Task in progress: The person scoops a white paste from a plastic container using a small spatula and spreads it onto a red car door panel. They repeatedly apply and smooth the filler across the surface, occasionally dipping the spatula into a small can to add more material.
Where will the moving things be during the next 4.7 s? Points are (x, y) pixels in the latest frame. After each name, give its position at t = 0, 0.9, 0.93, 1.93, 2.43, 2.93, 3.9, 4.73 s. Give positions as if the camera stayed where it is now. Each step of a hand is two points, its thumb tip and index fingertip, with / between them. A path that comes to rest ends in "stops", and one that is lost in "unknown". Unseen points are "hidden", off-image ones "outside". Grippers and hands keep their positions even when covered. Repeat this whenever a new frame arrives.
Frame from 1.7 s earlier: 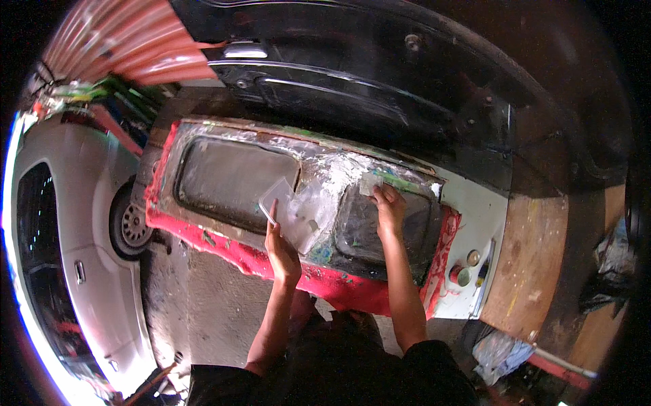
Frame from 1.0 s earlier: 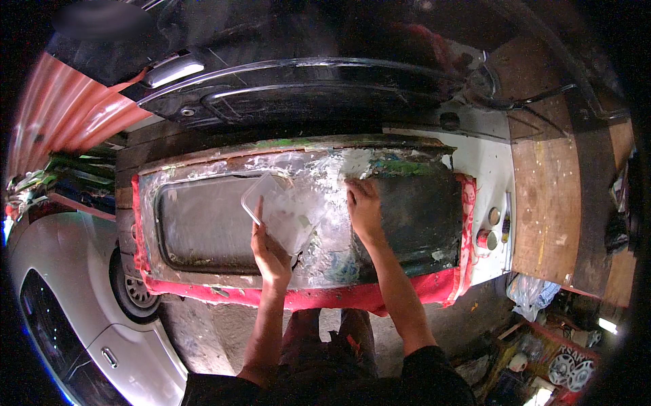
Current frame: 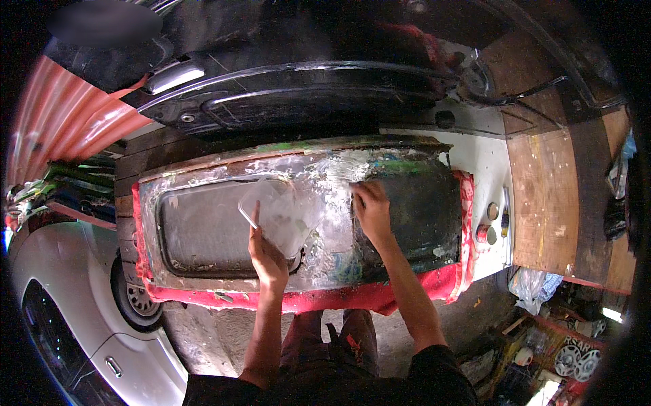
clear plastic container: (278, 217) (277, 219) (276, 219) (275, 217) (277, 220) (277, 222) (277, 224) (275, 230)
small flat spatula: (355, 187) (345, 210) (345, 211) (360, 193) (362, 202) (362, 184) (360, 202) (351, 199)
left hand: (257, 229)/(259, 202) (255, 232)/(257, 206) (255, 231)/(257, 205) (252, 228)/(254, 201) (255, 233)/(258, 207) (254, 235)/(256, 209) (253, 238)/(256, 212) (252, 244)/(253, 217)
right hand: (356, 195)/(351, 185) (347, 218)/(342, 211) (347, 223)/(342, 215) (362, 200)/(358, 193) (368, 207)/(369, 202) (365, 190)/(365, 184) (368, 207)/(364, 203) (357, 205)/(352, 200)

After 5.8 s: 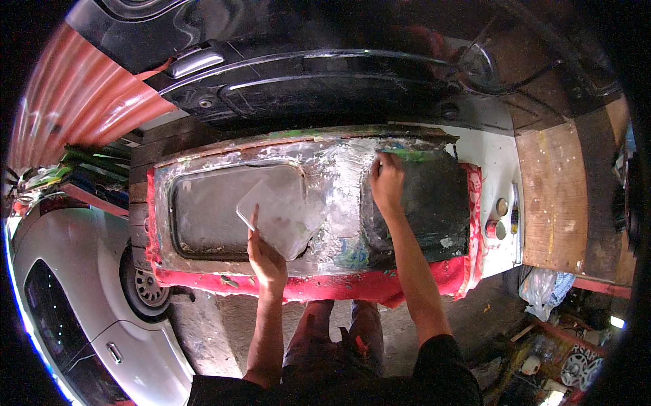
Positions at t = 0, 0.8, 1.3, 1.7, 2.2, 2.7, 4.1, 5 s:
clear plastic container: (278, 219) (273, 205) (268, 201) (263, 203) (267, 205) (270, 212) (287, 244) (272, 255)
small flat spatula: (377, 158) (360, 158) (366, 150) (340, 230) (349, 217) (384, 153) (359, 173) (356, 238)
left hand: (252, 231)/(259, 206) (246, 217)/(253, 194) (243, 213)/(249, 191) (238, 216)/(244, 195) (242, 215)/(249, 192) (245, 225)/(250, 201) (268, 264)/(262, 239) (242, 276)/(239, 237)
right hand: (375, 163)/(374, 154) (362, 167)/(359, 154) (364, 163)/(360, 153) (352, 235)/(339, 227) (357, 227)/(348, 217) (382, 162)/(381, 151) (368, 182)/(359, 176) (363, 245)/(365, 232)

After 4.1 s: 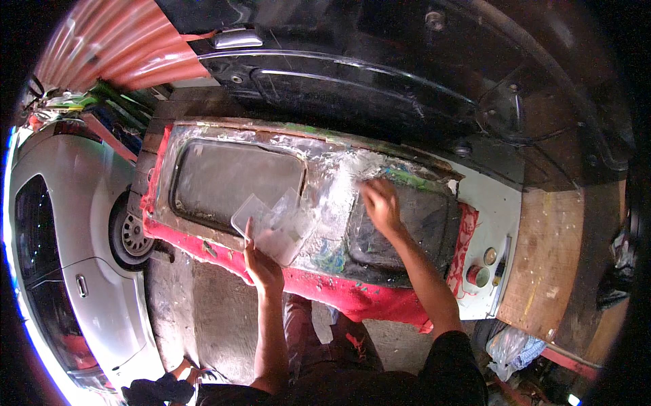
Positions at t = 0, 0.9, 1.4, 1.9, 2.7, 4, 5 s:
clear plastic container: (273, 227) (254, 230) (254, 242) (245, 255) (264, 262) (301, 243) (290, 174)
small flat spatula: (360, 184) (336, 240) (317, 261) (304, 266) (273, 282) (380, 229) (384, 165)
left hand: (249, 239)/(252, 216) (221, 240)/(231, 205) (212, 249)/(235, 212) (213, 266)/(232, 222) (245, 262)/(260, 229) (282, 257)/(278, 226) (271, 170)/(275, 156)
right hand: (366, 194)/(360, 186) (341, 248)/(346, 237) (322, 267)/(329, 254) (307, 270)/(313, 264) (278, 283)/(282, 275) (385, 236)/(386, 229) (381, 173)/(385, 165)

